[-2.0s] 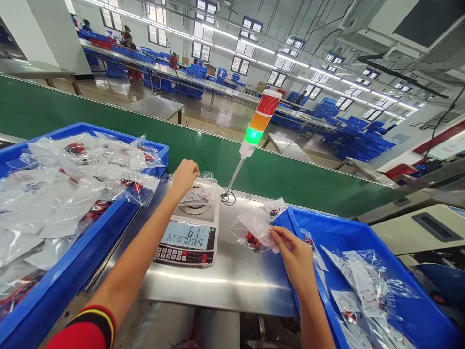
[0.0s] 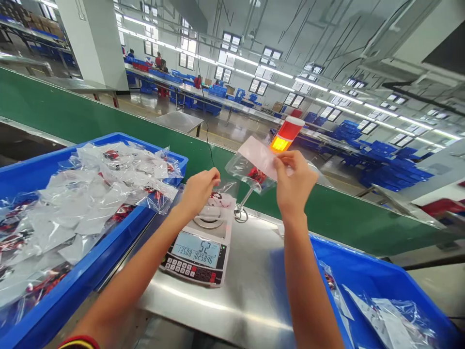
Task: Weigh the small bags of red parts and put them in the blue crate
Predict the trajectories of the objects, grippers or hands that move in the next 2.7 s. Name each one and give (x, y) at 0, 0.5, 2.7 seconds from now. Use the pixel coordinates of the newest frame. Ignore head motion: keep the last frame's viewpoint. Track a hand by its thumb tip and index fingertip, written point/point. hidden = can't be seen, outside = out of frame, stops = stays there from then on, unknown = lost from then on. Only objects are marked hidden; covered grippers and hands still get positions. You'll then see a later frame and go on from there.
clear bag of red parts: (254, 165) (47, 92) hidden
clear bag of red parts: (220, 197) (209, 208) (209, 208)
left hand: (216, 181)/(218, 183) (187, 219)/(190, 222) (111, 208)/(119, 197)
right hand: (274, 162)/(272, 162) (152, 87)/(131, 56) unknown

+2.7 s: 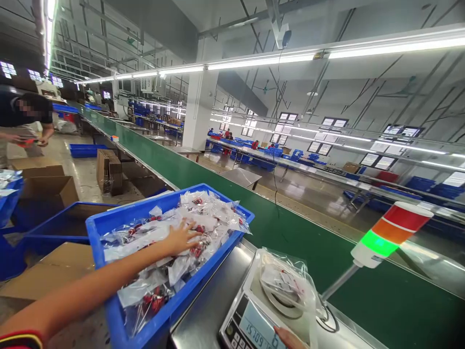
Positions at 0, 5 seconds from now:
left hand: (197, 244)/(202, 235) outside

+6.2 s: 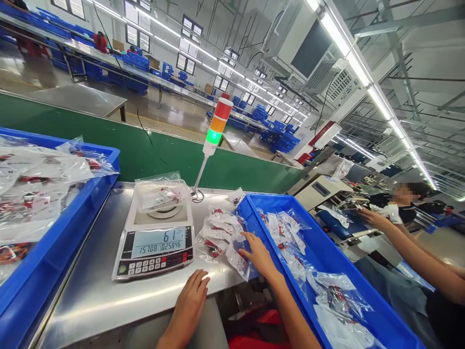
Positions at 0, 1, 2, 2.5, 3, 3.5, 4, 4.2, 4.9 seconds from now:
clear bag of red parts: (161, 194) (165, 174) (128, 216) (80, 269) (85, 281) (118, 276) stops
clear bag of red parts: hidden (222, 210) (167, 205) (163, 205) (120, 159) hidden hidden hidden hidden
clear bag of red parts: hidden hidden hidden hidden hidden (219, 223) (191, 178) (168, 203) (168, 203)
clear bag of red parts: hidden (212, 250) (212, 250) (212, 250) (212, 250) (212, 250) (212, 250) (212, 250) (221, 243)
left hand: (201, 288)/(210, 279) (159, 168)/(158, 171) unknown
right hand: (243, 250)/(239, 235) (218, 220)/(215, 214) (185, 216)/(180, 205) (173, 219)/(167, 207) (142, 155)/(141, 161) (210, 232)/(208, 225) (203, 180)/(197, 180) (199, 196)/(192, 196) (226, 254)/(226, 243)

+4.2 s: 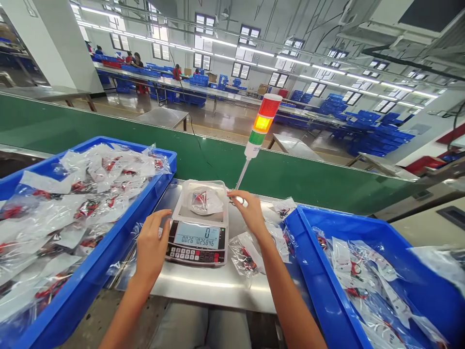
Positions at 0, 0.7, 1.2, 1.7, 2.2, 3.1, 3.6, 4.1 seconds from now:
clear bag of red parts: (204, 201) (204, 201) (207, 201) (117, 167) hidden hidden hidden hidden
clear bag of red parts: (246, 257) (256, 254) (266, 248) (207, 199) (207, 199) (212, 197) (82, 171) hidden
clear bag of red parts: hidden hidden hidden hidden (268, 231) (270, 213) (208, 199) (208, 199)
clear bag of red parts: hidden hidden hidden hidden hidden (284, 249) (284, 249) (272, 241)
left hand: (168, 219)/(172, 214) (175, 221)/(179, 216) (211, 212)/(217, 204) (104, 154)/(103, 159) (171, 203)/(170, 193) (211, 193)/(216, 191) (92, 166)/(82, 155) (186, 211)/(191, 203)
right hand: (234, 198)/(228, 197) (261, 268)/(263, 256) (274, 258)/(273, 254) (233, 200)/(228, 192) (268, 244)/(267, 233) (290, 224)/(285, 224) (235, 203)/(228, 200) (283, 259)/(283, 244)

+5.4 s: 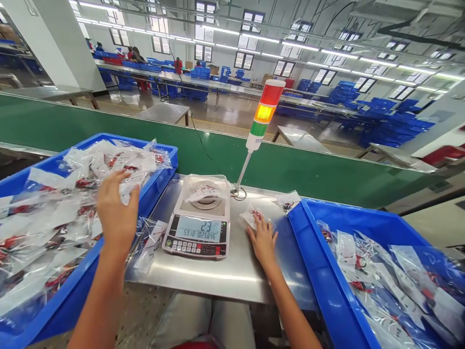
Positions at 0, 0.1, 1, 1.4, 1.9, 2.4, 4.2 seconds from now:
clear bag of red parts: (204, 192) (204, 192) (208, 187) (152, 197) (273, 250) (293, 269) (199, 191)
clear bag of red parts: (254, 219) (257, 225) (273, 220) (207, 192) (207, 192) (207, 192) hidden
left hand: (139, 183)/(135, 173) (167, 188)/(168, 181) (197, 183)/(199, 185) (144, 202)/(139, 200) (185, 209)/(187, 210) (204, 195)/(207, 195) (169, 199)/(176, 189)
right hand: (253, 224)/(254, 215) (260, 234)/(259, 222) (271, 226)/(271, 220) (218, 216)/(216, 205) (280, 261)/(277, 257) (303, 272)/(298, 273) unknown

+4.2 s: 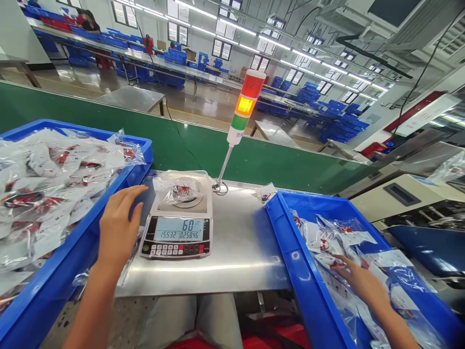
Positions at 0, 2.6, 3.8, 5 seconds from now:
clear bag of red parts: (179, 190) (153, 177) (121, 250) (176, 186)
clear bag of red parts: hidden (200, 173) (181, 196) hidden
clear bag of red parts: hidden hidden (245, 234) (243, 213)
left hand: (143, 202)/(151, 189) (128, 171)/(133, 170) (123, 266)/(119, 251) (174, 195)/(178, 193)

